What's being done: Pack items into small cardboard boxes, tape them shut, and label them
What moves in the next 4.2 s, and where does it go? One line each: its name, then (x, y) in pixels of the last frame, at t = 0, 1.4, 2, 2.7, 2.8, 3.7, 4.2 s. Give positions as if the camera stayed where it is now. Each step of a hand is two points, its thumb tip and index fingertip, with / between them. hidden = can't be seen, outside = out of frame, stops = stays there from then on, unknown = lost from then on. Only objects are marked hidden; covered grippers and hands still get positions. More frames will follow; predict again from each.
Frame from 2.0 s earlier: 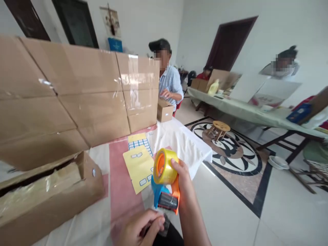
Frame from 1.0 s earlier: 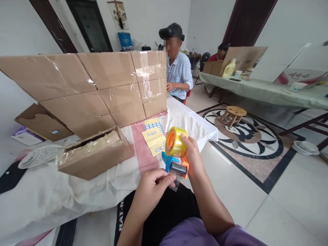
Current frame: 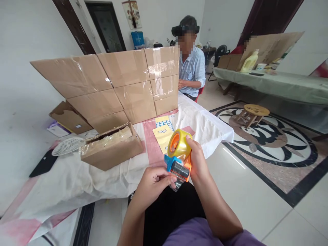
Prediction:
orange and blue tape dispenser with yellow roll: (179, 154) (186, 122) stops
strip of clear tape: (176, 183) (133, 156) (134, 158) (102, 134) (103, 135) (117, 132) (117, 132)
left hand: (176, 175)/(176, 187) (128, 154)/(130, 151) (133, 157)/(135, 153) (113, 148)/(103, 136) (112, 148)/(100, 136) (114, 148)/(113, 138) (122, 146)/(117, 137)
right hand: (186, 133)/(178, 140) (181, 116)/(185, 117) (132, 156)/(133, 160) (98, 131)/(99, 132) (101, 134)/(102, 135) (135, 114)/(135, 110) (165, 132)/(164, 130)

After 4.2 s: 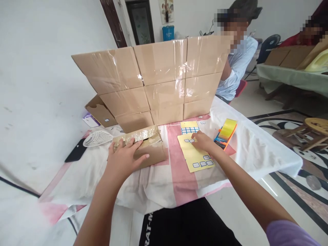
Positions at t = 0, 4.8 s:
small plain cardboard box with notched flaps: (101, 111) (152, 150)
left hand: (145, 154)/(141, 141) (89, 149)/(79, 140)
right hand: (193, 142)/(192, 139) (162, 162)/(157, 155)

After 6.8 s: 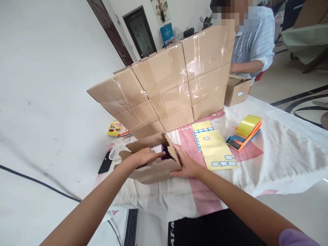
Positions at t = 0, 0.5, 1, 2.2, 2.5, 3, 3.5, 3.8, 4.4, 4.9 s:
orange and blue tape dispenser with yellow roll: (245, 133) (245, 133) (245, 133) (245, 133) (245, 133) (240, 135) (234, 138) (224, 144) (218, 146) (219, 146)
small plain cardboard box with notched flaps: (153, 161) (150, 163) (157, 156) (163, 156) (163, 157) (164, 158) (166, 158) (160, 162) stops
purple tissue pack: (159, 149) (157, 162) (160, 158) hidden hidden hidden hidden hidden hidden hidden
left hand: (163, 154)/(153, 161) (154, 160)/(149, 164) (126, 173)/(132, 163) (170, 162)/(164, 147) (172, 161)/(165, 147) (172, 160)/(164, 147) (183, 156)/(172, 144) (205, 160)/(202, 153) (217, 165)/(218, 160) (223, 164)/(222, 161)
right hand: (172, 177)/(171, 143) (171, 178)/(171, 144) (176, 170)/(175, 141) (210, 148)/(208, 142) (256, 140)/(267, 137) unknown

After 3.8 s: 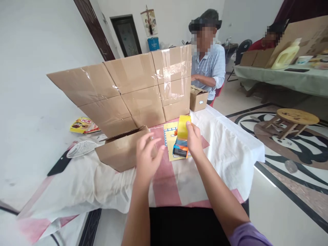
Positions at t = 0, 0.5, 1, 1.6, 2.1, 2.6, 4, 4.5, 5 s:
orange and blue tape dispenser with yellow roll: (182, 137) (177, 139) (179, 139) (170, 133) (171, 132) (174, 149) (179, 149) (175, 147) (172, 145)
strip of clear tape: hidden hidden hidden (167, 151) (166, 155) (168, 178) (171, 183) stops
left hand: (161, 145)/(161, 141) (172, 151)/(174, 148) (177, 150)/(177, 149) (166, 146)/(166, 148) (167, 147)/(166, 151) (166, 170)/(166, 172) (170, 179)/(168, 173) (168, 184)/(167, 188) (168, 181)/(166, 185)
right hand: (187, 121)/(183, 130) (182, 124)/(177, 134) (185, 127)/(180, 135) (175, 124)/(171, 133) (177, 117)/(175, 130) (184, 128)/(178, 134) (179, 131)/(184, 142) (172, 135)/(174, 137) (172, 137)/(169, 137)

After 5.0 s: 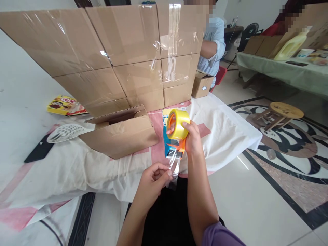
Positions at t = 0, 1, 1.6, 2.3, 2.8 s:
orange and blue tape dispenser with yellow roll: (177, 131) (177, 133) (174, 134) (173, 140) (173, 141)
strip of clear tape: (174, 169) (170, 171) (168, 171) (166, 175) (167, 176)
left hand: (173, 170)/(170, 173) (168, 172)/(165, 175) (165, 173)/(162, 177) (161, 164)/(162, 173) (159, 165)/(160, 176)
right hand: (180, 122)/(175, 122) (171, 124)/(173, 124) (169, 123)/(171, 123) (174, 119)/(170, 127) (175, 121)/(171, 131)

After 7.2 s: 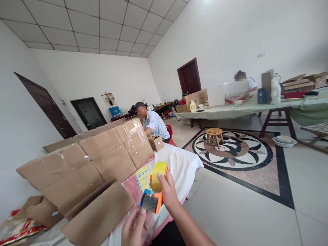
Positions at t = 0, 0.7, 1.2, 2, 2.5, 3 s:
orange and blue tape dispenser with yellow roll: (156, 187) (158, 184) (171, 163) (157, 160) (150, 164) (150, 164)
small plain cardboard box with notched flaps: (98, 215) (98, 215) (98, 215) (98, 215) (98, 215) (104, 209)
strip of clear tape: (148, 222) (157, 219) (141, 231) (130, 219) (129, 228) (114, 200)
left hand: (145, 208)/(145, 221) (153, 205)/(156, 217) (136, 218)/(139, 230) (128, 215)/(131, 223) (123, 226)/(125, 229) (92, 202)/(83, 192)
right hand: (158, 173)/(155, 173) (162, 169)/(161, 170) (174, 152)/(172, 156) (158, 158)/(158, 159) (126, 219)/(127, 226) (116, 199)/(116, 202)

